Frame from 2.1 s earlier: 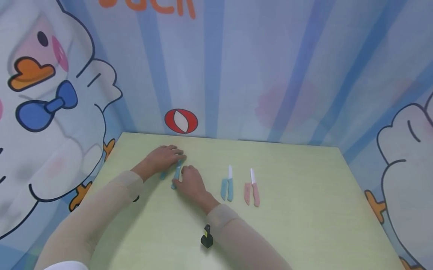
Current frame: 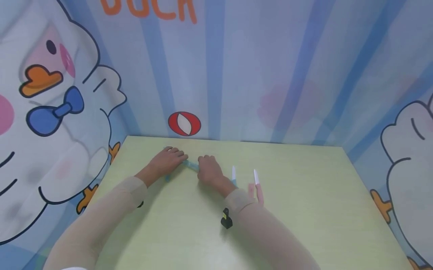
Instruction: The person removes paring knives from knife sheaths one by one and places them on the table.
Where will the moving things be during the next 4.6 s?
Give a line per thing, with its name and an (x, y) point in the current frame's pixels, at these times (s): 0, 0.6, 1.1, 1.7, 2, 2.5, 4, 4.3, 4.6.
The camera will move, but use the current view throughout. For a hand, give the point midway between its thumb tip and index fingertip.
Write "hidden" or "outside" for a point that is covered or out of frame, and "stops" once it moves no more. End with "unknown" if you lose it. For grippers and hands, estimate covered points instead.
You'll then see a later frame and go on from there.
blue-handled paring knife: (193, 166) (209, 158) (223, 162) (227, 166) (230, 167) (233, 165) (232, 160) (229, 157) (227, 157)
blue knife sheath: (186, 162) (199, 158) (212, 163) (217, 168) (218, 169) (217, 167) (207, 162) stops
left hand: (184, 159) (197, 157) (210, 161) (215, 166) (217, 167) (214, 166) (206, 160) stops
right hand: (203, 165) (216, 155) (229, 159) (236, 163) (239, 163) (240, 161) (242, 160) (237, 159) (236, 160)

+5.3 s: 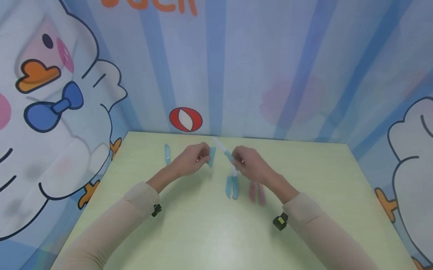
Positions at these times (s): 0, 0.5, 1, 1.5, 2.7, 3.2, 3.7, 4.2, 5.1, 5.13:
blue-handled paring knife: (226, 151) (224, 152) (220, 156) (217, 160) (213, 171) (211, 175) (213, 176) (213, 176) (210, 180) (210, 180)
blue knife sheath: (212, 157) (213, 158) (215, 161) (212, 166) (207, 179) stops
left hand: (210, 155) (212, 155) (213, 158) (210, 162) (205, 173) (204, 175) (203, 174) (203, 175) (201, 159) (201, 158)
right hand: (231, 158) (226, 159) (221, 161) (218, 166) (215, 178) (215, 180) (218, 180) (218, 179) (220, 166) (220, 165)

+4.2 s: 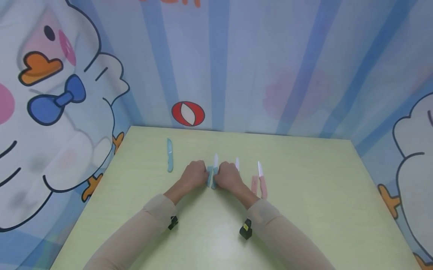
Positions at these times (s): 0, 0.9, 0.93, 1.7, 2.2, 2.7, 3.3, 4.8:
blue knife sheath: (170, 146) (170, 146) (170, 146) (170, 146) (170, 146) (170, 146) (170, 146) (163, 156)
left hand: (205, 170) (203, 154) (204, 153) (211, 136) (202, 140) (189, 139) (176, 142) (170, 154)
right hand: (220, 175) (222, 161) (222, 160) (226, 141) (220, 144) (214, 147) (200, 151) (181, 162)

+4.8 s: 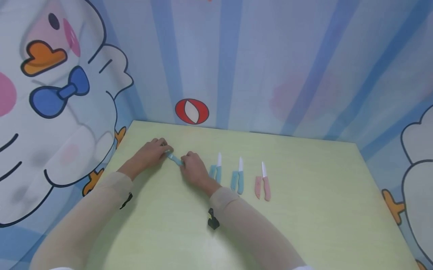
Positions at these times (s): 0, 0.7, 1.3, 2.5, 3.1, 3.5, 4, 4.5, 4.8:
blue-handled paring knife: (176, 160) (175, 165) (182, 166) (215, 163) (231, 162) (247, 161) (264, 162) (274, 160) (279, 162)
blue knife sheath: (168, 154) (167, 158) (171, 160) (203, 158) (212, 157) (223, 158) (233, 159) (249, 163) (262, 168)
left hand: (173, 151) (171, 155) (173, 157) (201, 156) (209, 154) (219, 154) (228, 155) (243, 156) (255, 161)
right hand: (184, 160) (187, 164) (190, 160) (224, 156) (238, 155) (251, 154) (265, 158) (271, 160) (273, 164)

